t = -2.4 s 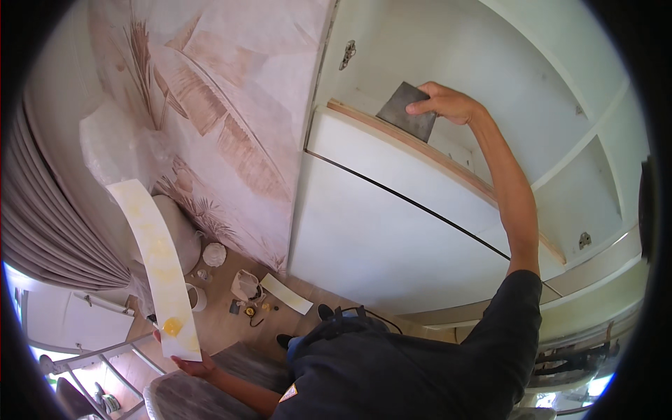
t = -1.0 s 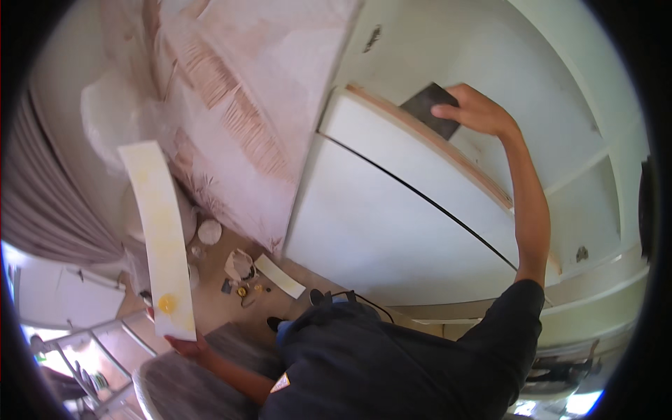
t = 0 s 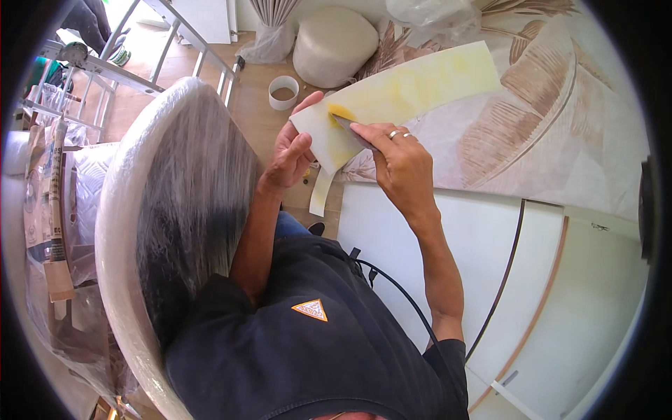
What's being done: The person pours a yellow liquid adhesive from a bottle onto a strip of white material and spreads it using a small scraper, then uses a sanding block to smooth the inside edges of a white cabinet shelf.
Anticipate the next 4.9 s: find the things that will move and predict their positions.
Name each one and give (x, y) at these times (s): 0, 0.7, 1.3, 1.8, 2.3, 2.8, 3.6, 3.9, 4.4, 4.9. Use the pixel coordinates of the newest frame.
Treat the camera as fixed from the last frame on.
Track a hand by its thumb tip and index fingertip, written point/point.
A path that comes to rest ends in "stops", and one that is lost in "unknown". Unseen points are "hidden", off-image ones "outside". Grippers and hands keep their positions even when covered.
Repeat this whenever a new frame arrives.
long white laminate strip: (404, 92) (401, 89) (364, 73) hidden hidden hidden hidden hidden hidden hidden
gray metal scraper: (352, 129) (350, 175) (571, 313) (541, 318) (540, 305) (544, 303) (544, 300) (544, 299) (539, 290) (557, 313)
left hand: (307, 132)/(316, 96) (304, 124)/(312, 94) (255, 103)/(274, 87) unknown
right hand: (382, 146)/(361, 126) (373, 183)/(352, 169) (576, 322)/(580, 307) (541, 323)/(537, 323) (541, 306)/(538, 303) (551, 306)/(550, 302) (545, 301)/(541, 295) (551, 302)/(549, 297) (533, 291)/(530, 284) (563, 317)/(561, 307)

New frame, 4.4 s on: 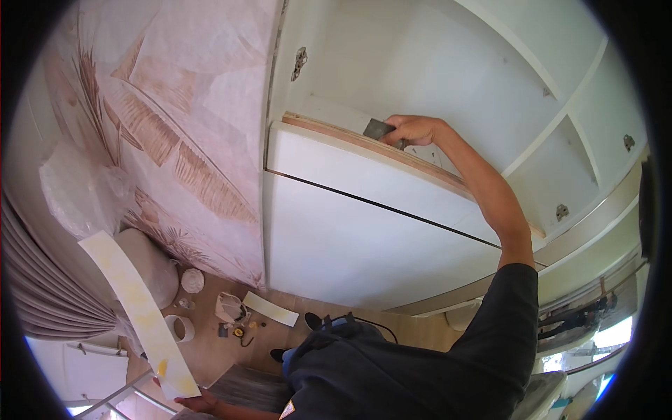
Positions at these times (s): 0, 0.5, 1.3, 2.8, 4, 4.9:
long white laminate strip: hidden hidden hidden hidden (155, 290) (157, 306)
gray metal scraper: (382, 133) (412, 113) (419, 145) (436, 125) (412, 117) (186, 340)
right hand: (380, 144)/(374, 143) (417, 106)/(407, 104) (417, 152)/(409, 150) (441, 125)/(435, 119) (419, 110)/(401, 105) (202, 329)/(185, 335)

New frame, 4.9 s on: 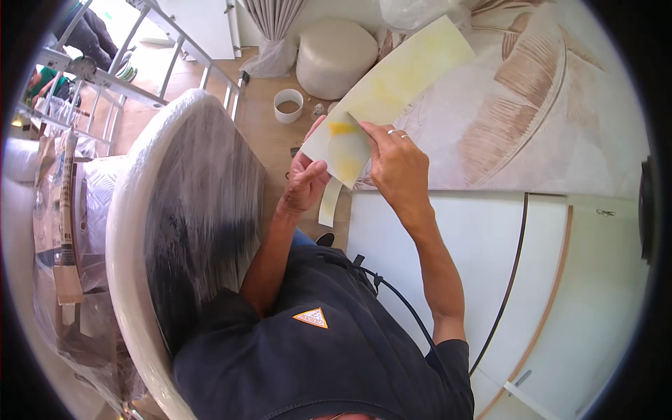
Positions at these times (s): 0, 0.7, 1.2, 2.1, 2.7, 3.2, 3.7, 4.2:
long white laminate strip: (388, 89) (382, 93) (386, 92) (401, 102) (409, 104) (391, 105) (390, 113) (372, 91)
gray metal scraper: (359, 126) (337, 135) (336, 149) (343, 167) (358, 159) (354, 176) (355, 188) (359, 187)
left hand: (326, 162)/(324, 119) (323, 164)/(322, 129) (331, 166)/(329, 129) (337, 166)/(342, 130) (342, 170)/(346, 128) (329, 139)/(355, 132) (338, 145)/(356, 139) (334, 143)/(345, 131)
right hand: (379, 145)/(368, 125) (360, 150)/(345, 133) (359, 158)/(343, 142) (370, 172)/(348, 158) (385, 166)/(361, 151) (384, 177)/(359, 170) (383, 189)/(359, 181) (388, 192)/(365, 182)

